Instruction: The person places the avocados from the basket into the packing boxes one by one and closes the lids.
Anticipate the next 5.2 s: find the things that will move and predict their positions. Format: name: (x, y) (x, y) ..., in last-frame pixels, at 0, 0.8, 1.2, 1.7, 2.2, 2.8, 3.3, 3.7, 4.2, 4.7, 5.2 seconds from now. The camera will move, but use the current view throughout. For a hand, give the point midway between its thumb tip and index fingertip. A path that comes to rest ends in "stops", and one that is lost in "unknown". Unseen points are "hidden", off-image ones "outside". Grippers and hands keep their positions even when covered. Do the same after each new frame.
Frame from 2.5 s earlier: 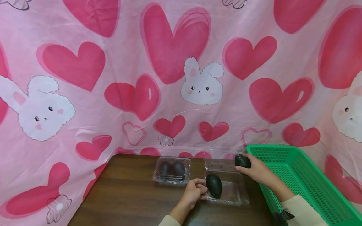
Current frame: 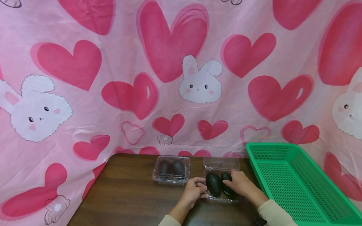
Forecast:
right hand: (227, 181) (234, 167) (236, 157) (236, 152) (236, 152) (235, 151) (237, 145) (239, 145) (241, 150) (242, 157) (243, 165)

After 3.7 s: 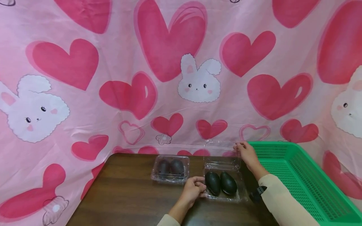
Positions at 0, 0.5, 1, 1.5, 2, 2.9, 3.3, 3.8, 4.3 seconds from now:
right hand: (238, 145) (240, 149) (241, 156) (242, 164) (242, 174) (241, 193) (243, 194) (247, 193) (247, 193)

